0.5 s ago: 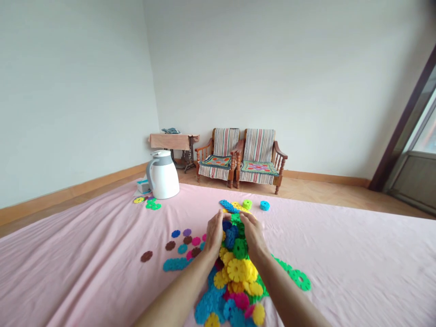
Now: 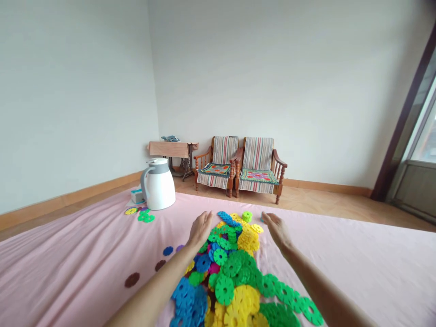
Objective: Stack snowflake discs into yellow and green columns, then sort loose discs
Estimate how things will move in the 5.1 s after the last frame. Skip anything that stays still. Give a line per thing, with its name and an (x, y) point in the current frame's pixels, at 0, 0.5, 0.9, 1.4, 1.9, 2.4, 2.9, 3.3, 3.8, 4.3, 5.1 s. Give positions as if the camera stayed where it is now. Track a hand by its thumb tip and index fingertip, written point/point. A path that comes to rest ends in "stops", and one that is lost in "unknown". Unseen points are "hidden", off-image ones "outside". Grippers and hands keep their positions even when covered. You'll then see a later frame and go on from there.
pile of colorful snowflake discs: (230, 272) (234, 251) (234, 264) (229, 276) (231, 283) (231, 289) (234, 282) (229, 278) (217, 285) (216, 284) (217, 274)
left hand: (213, 212)/(216, 218) (235, 218)/(237, 211) (238, 226)/(243, 222) (225, 237)/(236, 222) (203, 264)/(211, 243) outside/(230, 312) outside/(241, 289) (217, 279)/(225, 262) (184, 278)/(191, 257) (168, 303)/(172, 254) (193, 259)/(199, 236)
right hand: (262, 213)/(260, 218) (248, 217)/(250, 209) (243, 228)/(241, 219) (230, 243)/(226, 226) (262, 239)/(262, 229) (293, 311)/(282, 259) outside/(269, 274) (254, 279)/(251, 250) (232, 255)/(224, 244) outside/(247, 272) (237, 237)/(235, 231)

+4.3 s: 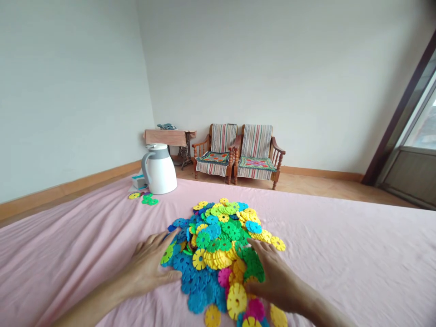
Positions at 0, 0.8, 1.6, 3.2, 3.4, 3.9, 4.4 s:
pile of colorful snowflake discs: (219, 254) (221, 246) (217, 246) (240, 236) (239, 238) (243, 248) (235, 248)
left hand: (177, 270)/(178, 231) (198, 234)/(203, 214) (204, 245)/(213, 210) (243, 205)/(234, 192) (243, 222)/(242, 202) (247, 237)/(258, 219) (221, 202)/(212, 197)
right hand: (254, 287)/(248, 243) (239, 214)/(237, 210) (242, 244)/(236, 208) (281, 222)/(278, 227) stops

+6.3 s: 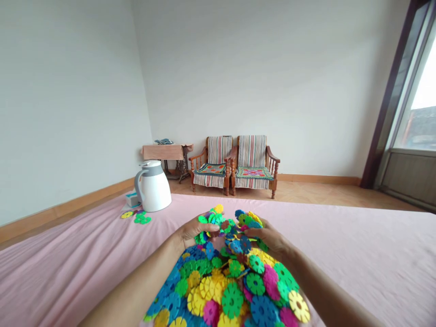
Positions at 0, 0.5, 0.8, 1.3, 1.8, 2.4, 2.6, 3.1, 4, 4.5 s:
pile of colorful snowflake discs: (226, 272) (226, 280) (222, 279) (227, 285) (228, 277) (229, 276) (229, 277) stops
left hand: (219, 230)/(223, 218) (196, 238)/(207, 222) (160, 290)/(181, 236) outside/(242, 303) outside/(209, 260) unknown
right hand: (245, 232)/(242, 219) (267, 242)/(257, 228) (269, 290)/(254, 242) (278, 295)/(268, 262) outside/(236, 261) (238, 249)/(233, 234) (244, 234)/(240, 220) (281, 241)/(278, 233) (291, 244)/(289, 238) (291, 244)/(288, 239)

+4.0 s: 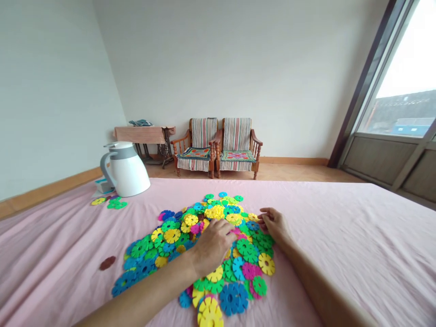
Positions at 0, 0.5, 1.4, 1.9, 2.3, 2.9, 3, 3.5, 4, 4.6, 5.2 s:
pile of colorful snowflake discs: (208, 251) (206, 251) (202, 250) (200, 244) (200, 243) (199, 239) (202, 238) (205, 238) (207, 238) (212, 240) (217, 240)
left hand: (237, 248)/(242, 244) outside unknown
right hand: (262, 216)/(261, 212) (262, 216)/(260, 212) (246, 279)/(241, 233) (211, 226)/(207, 210) (214, 295)/(201, 262) (202, 228)/(198, 225) (214, 220)/(210, 217) (224, 226)/(232, 206) (214, 262)/(213, 240) (206, 228)/(209, 207) (254, 237)/(249, 215)

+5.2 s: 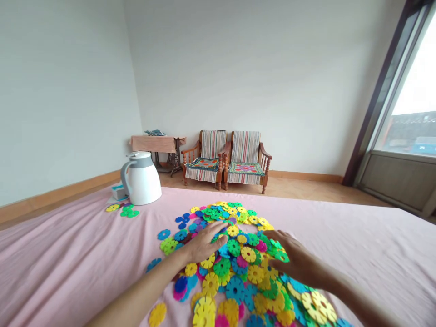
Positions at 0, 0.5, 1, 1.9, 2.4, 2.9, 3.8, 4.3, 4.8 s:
pile of colorful snowflake discs: (232, 261) (231, 258) (224, 258) (230, 253) (224, 254) (222, 246) (224, 262) (223, 271) (226, 275)
left hand: (226, 238)/(228, 224) (205, 236)/(202, 225) (223, 219)/(224, 223) (218, 216)/(211, 201) (225, 234)/(229, 211) (214, 205)/(210, 201) (189, 253)/(195, 223) (200, 265)/(211, 231) (161, 314)/(178, 257)
right hand: (273, 261)/(265, 235) (304, 303)/(283, 248) (229, 248)/(224, 223) (245, 220)/(252, 205) (233, 231)/(228, 209) (231, 204)/(236, 197) (270, 244)/(267, 222) (249, 257)/(237, 225) outside/(313, 290)

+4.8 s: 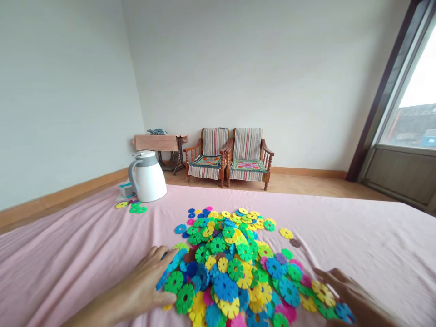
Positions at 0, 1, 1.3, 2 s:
pile of colorful snowflake discs: (230, 264) (216, 259) stops
left hand: (173, 297)/(186, 248) (203, 223)/(204, 216) (197, 220)/(200, 219) (177, 261)/(180, 253)
right hand: (330, 320)/(313, 278) (221, 239)/(220, 217) (224, 257)/(217, 237) (223, 241)/(218, 223)

